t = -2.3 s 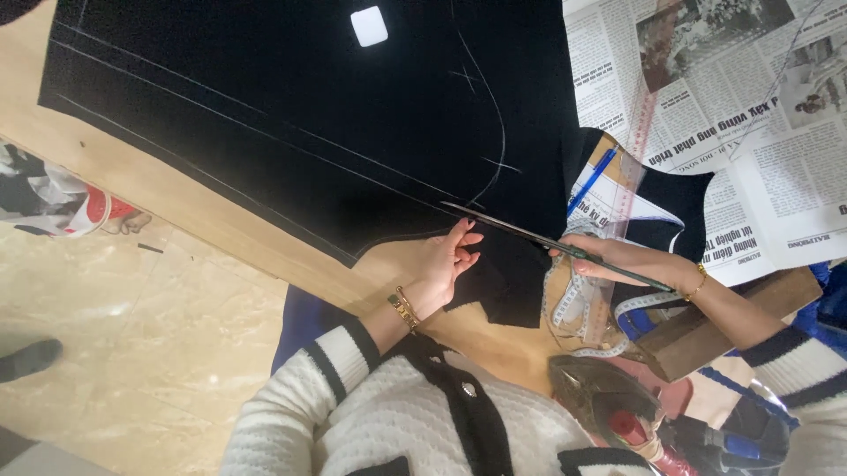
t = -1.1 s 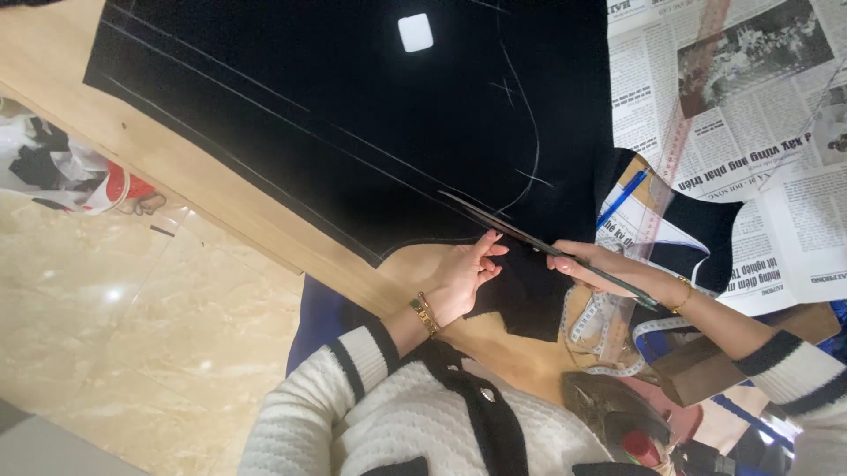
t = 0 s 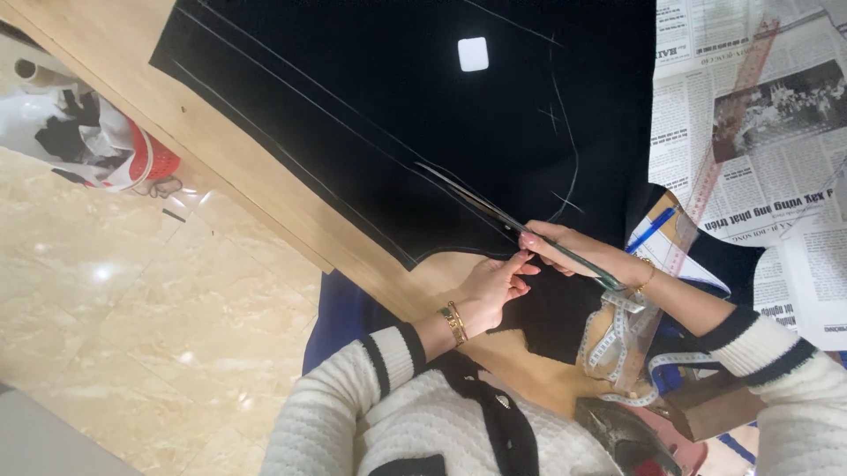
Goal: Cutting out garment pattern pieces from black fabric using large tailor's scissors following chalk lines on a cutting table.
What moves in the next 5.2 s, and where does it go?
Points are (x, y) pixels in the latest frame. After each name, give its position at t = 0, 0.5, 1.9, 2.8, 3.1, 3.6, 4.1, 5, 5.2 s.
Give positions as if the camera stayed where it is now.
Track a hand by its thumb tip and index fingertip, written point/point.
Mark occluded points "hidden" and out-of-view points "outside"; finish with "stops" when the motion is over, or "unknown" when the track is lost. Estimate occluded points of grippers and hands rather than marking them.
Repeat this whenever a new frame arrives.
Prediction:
large tailor's scissors with green handles: (519, 227) (479, 203) (432, 173) (368, 125) (363, 120) (344, 102) (315, 83) (259, 48) (257, 46)
left hand: (526, 249)/(535, 263) (524, 249)/(534, 262) (387, 222)/(379, 171) (376, 218)/(376, 169) (375, 219)/(375, 169) (374, 219)/(372, 168) stops
right hand: (519, 233)/(526, 253) (476, 206)/(490, 230) (424, 172)/(448, 199) (357, 127)/(383, 159) (353, 120)/(382, 154) (332, 101)/(360, 136) (302, 84)/(332, 116) (246, 46)/(287, 89) (244, 45)/(288, 86)

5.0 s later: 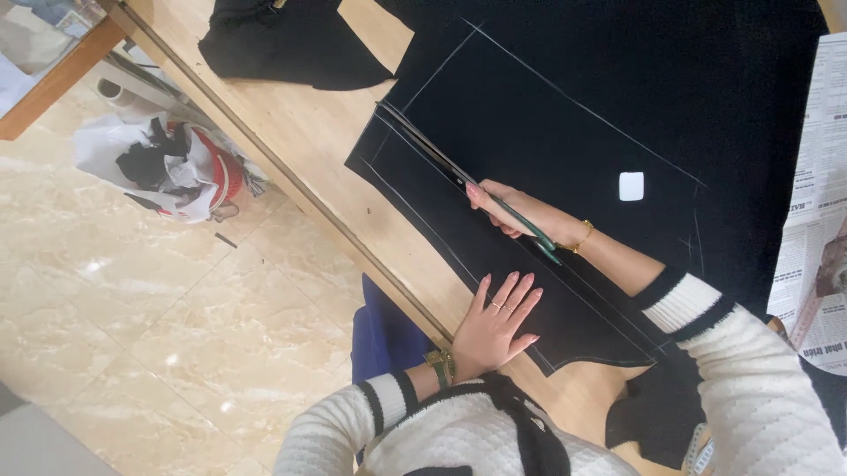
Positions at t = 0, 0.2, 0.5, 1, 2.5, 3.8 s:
large tailor's scissors with green handles: (468, 181) (465, 178) (469, 198) (545, 378) (488, 401) (549, 393)
narrow black fabric pattern piece: (486, 251) (486, 251) (486, 251) (486, 251) (440, 245) (501, 293)
left hand: (537, 337)/(543, 291) (537, 338)/(543, 292) (537, 339)/(541, 294) (539, 340)/(541, 293) (446, 261)/(466, 229) (490, 309)/(494, 283)
right hand: (469, 186)/(477, 212) (463, 183)/(476, 209) (458, 208)/(471, 223) (542, 402)/(533, 387) (491, 415)/(446, 393) (543, 418)/(515, 388)

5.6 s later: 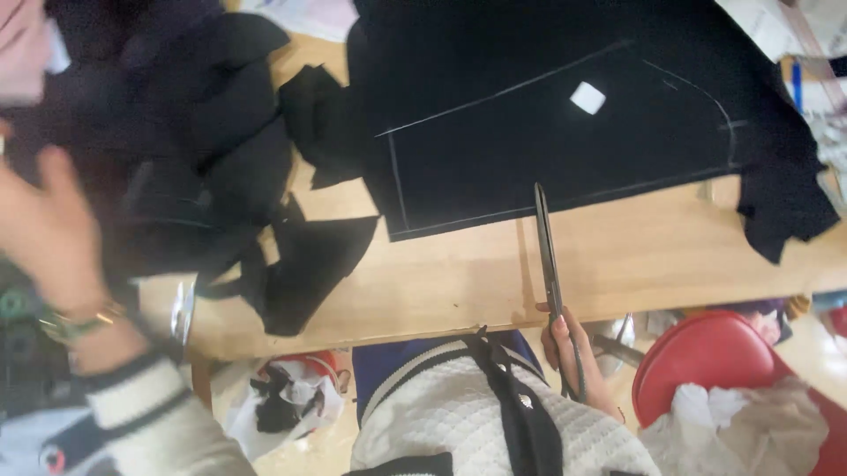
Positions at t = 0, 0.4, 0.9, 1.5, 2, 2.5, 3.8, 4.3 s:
large tailor's scissors with green handles: (555, 297) (621, 306) (751, 283) (739, 252) (745, 233) (736, 235) (761, 212) (759, 211)
left hand: (50, 153)/(6, 131) (481, 220)/(482, 200) (689, 237)/(709, 205) (715, 213)/(719, 181) (720, 204)/(728, 171) (723, 203)/(726, 170) (731, 204)/(726, 170) (738, 201)/(729, 170)
right hand: (559, 318)/(531, 313) (633, 318)/(596, 312) (789, 292)/(726, 297) (758, 260)/(703, 270) (754, 235)/(724, 230) (742, 235)/(708, 237) (772, 213)/(735, 224) (769, 214)/(742, 228)

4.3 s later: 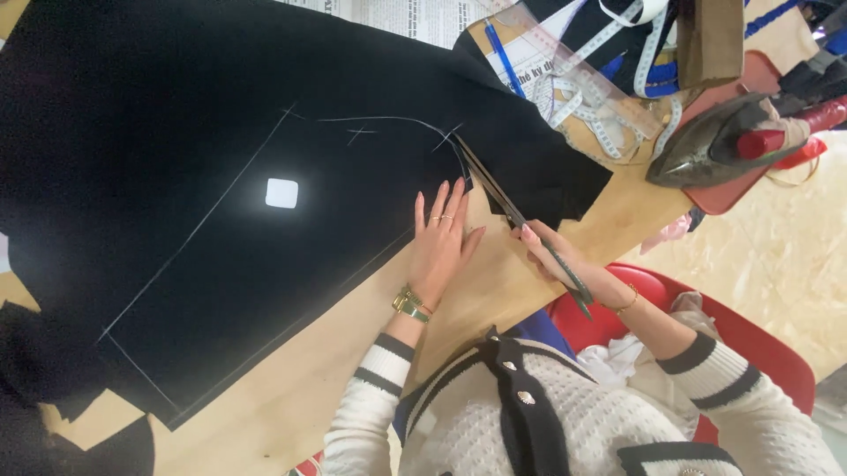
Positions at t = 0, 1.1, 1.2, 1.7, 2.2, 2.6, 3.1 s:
large tailor's scissors with green handles: (519, 221) (531, 174) (533, 171) (522, 150) (506, 121) (498, 108) (490, 99)
right hand: (523, 226)/(516, 239) (533, 175)/(536, 196) (536, 169)/(538, 197) (526, 155)/(535, 171) (515, 122)/(507, 150) (504, 112)/(501, 135) (490, 101)/(492, 114)

